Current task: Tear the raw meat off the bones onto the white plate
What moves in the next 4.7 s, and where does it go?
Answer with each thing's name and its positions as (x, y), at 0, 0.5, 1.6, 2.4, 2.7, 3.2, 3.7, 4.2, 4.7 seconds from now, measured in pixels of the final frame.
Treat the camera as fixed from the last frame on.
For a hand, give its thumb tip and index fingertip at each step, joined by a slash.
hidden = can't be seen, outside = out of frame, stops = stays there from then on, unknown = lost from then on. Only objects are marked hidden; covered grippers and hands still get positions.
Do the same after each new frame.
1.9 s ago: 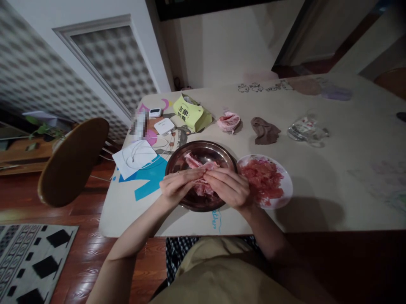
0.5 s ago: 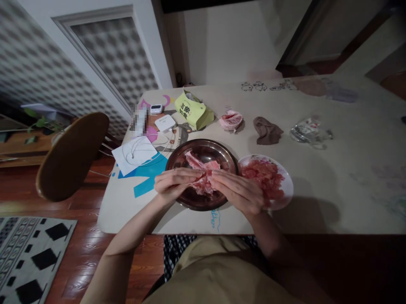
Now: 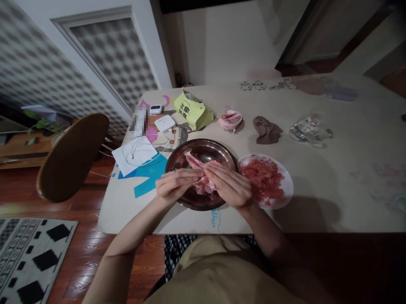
reddish-pink chunk of flesh: (203, 173) (202, 172) (203, 177) (202, 177) (201, 177) (195, 177) (192, 164) (195, 165) (197, 170)
right hand: (212, 179)/(204, 170) (213, 176)/(206, 167) (207, 185)/(204, 180) (212, 193)/(202, 185) (210, 193)/(201, 185) (207, 200)/(197, 193) (218, 167)/(209, 164) (210, 172)/(202, 172) (203, 176)/(198, 170)

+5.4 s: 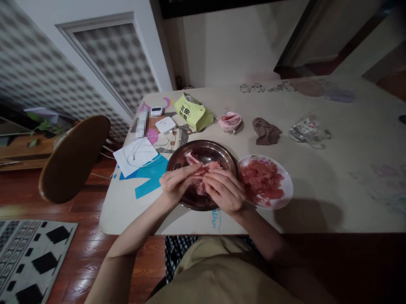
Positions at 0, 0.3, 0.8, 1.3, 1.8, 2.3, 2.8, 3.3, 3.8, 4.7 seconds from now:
reddish-pink chunk of flesh: (200, 173) (199, 172) (203, 172) (199, 174) (201, 177) (200, 178) (199, 178) (201, 182) stops
left hand: (197, 175)/(201, 166) (199, 176)/(198, 165) (195, 175)/(204, 167) (190, 180)/(201, 173) (191, 184)/(202, 177) (193, 180)/(201, 175) (194, 181)/(202, 174) (200, 186)/(205, 177) (204, 187)/(205, 179) (204, 188)/(205, 179)
right hand: (205, 182)/(201, 174) (210, 178)/(202, 175) (207, 176)/(202, 173) (203, 180)/(197, 175) (204, 183)/(198, 181) (202, 181)/(200, 181) (204, 184)/(196, 182) (203, 187)/(201, 189) stops

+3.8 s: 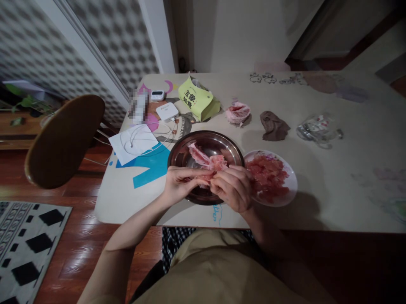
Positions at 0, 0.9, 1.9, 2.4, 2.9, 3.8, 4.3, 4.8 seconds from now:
reddish-pink chunk of flesh: (207, 178) (207, 178) (203, 176) (207, 176) (200, 170) (190, 157) (197, 158) (194, 159)
left hand: (211, 182)/(212, 173) (211, 183)/(213, 173) (205, 178)/(210, 167) (200, 183)/(210, 174) (197, 178)/(202, 171) (191, 156)/(183, 146) (198, 160)/(194, 149) (196, 162)/(193, 151)
right hand: (210, 183)/(208, 184) (213, 181)/(211, 182) (210, 179)/(202, 178) (215, 176)/(212, 176) (222, 168)/(219, 167) (215, 166)/(204, 165) (205, 166)/(204, 165) (211, 165)/(208, 164)

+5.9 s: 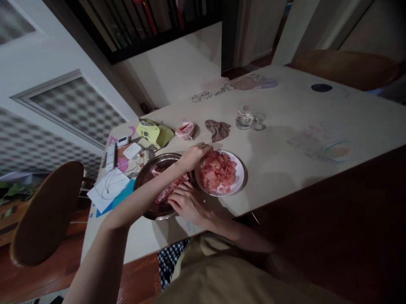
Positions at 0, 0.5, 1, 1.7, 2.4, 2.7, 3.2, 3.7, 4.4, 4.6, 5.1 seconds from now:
left hand: (206, 155)/(210, 155) (196, 159)/(208, 157) (165, 171)/(175, 166) (157, 176)/(163, 169) (159, 180)/(161, 171) (155, 179)/(158, 173) (152, 182)/(158, 176) (150, 188)/(157, 180) (150, 189)/(150, 181) (154, 189)/(153, 180) (152, 193)/(155, 183)
right hand: (167, 200)/(168, 203) (165, 200)/(166, 202) (174, 177)/(175, 181) (181, 180)/(175, 179) (162, 178)/(157, 177) (164, 173)/(157, 174) (164, 178)/(155, 176) (164, 183)/(155, 181) (165, 186)/(150, 181) (165, 185)/(151, 180) (162, 187)/(148, 182)

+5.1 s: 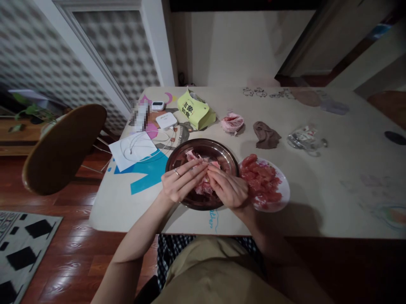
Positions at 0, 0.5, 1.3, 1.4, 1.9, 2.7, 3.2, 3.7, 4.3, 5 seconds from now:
left hand: (200, 180)/(210, 172) (200, 176)/(207, 169) (204, 173)/(206, 170) (204, 173)/(207, 169) (202, 175)/(207, 167) (204, 170)/(207, 167) (202, 173)/(210, 165) (203, 176)/(210, 167) (201, 170)/(208, 165) (200, 174)/(205, 166)

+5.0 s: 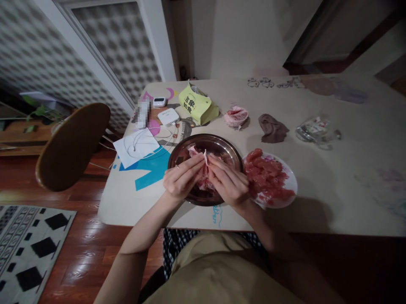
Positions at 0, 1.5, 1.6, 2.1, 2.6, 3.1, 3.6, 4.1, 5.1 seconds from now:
left hand: (202, 170)/(207, 162) (208, 167)/(213, 156) (208, 168)/(213, 158) (207, 168)/(212, 156) (206, 168)/(211, 154) (203, 169)/(214, 162) (203, 172)/(208, 162) (205, 167)/(209, 165) (205, 172)/(213, 162)

